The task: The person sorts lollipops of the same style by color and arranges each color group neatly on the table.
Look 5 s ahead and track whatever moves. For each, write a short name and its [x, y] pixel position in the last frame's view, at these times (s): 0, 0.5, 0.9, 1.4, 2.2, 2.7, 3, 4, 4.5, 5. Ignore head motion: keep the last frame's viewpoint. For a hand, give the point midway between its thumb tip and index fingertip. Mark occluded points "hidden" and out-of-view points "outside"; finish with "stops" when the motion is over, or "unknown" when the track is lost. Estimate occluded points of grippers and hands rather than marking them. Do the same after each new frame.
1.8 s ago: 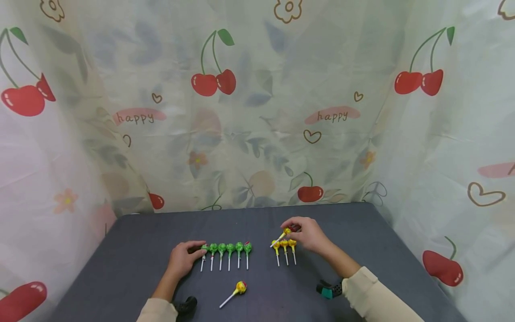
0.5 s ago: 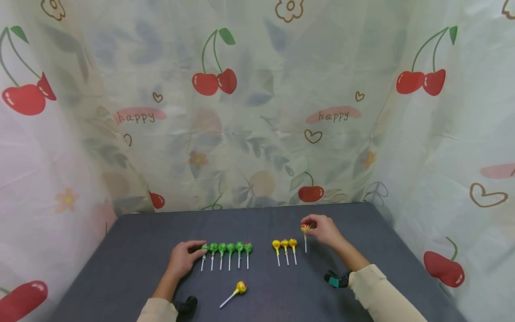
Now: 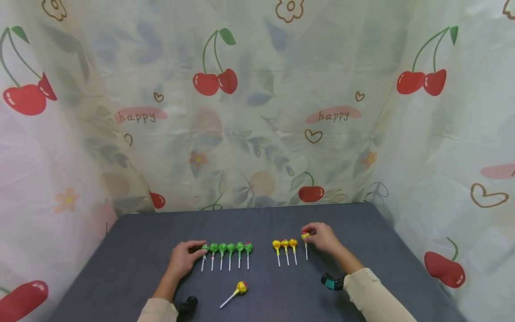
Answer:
right hand: [301, 233] [299, 237] [298, 238] [299, 238] [299, 238] [298, 237] [294, 236] [291, 234] [283, 223] [262, 233]

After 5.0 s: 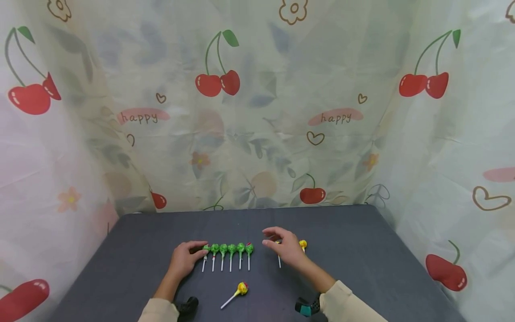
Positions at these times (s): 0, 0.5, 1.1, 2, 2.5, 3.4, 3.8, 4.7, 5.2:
yellow lollipop: [237, 293] [237, 293] [237, 293] [237, 292] [241, 288] [277, 268] [289, 259] [313, 246] [313, 249]
right hand: [263, 234] [248, 254] [240, 277] [239, 285] [245, 285] [274, 257] [287, 247] [307, 235] [307, 239]

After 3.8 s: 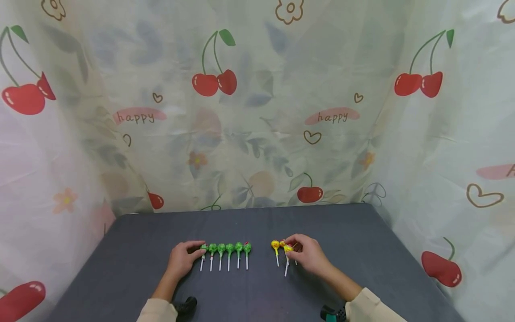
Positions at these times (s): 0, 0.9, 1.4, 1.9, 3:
yellow lollipop: [287, 258] [310, 245] [311, 247] [310, 248] hidden
right hand: [284, 246] [305, 234] stops

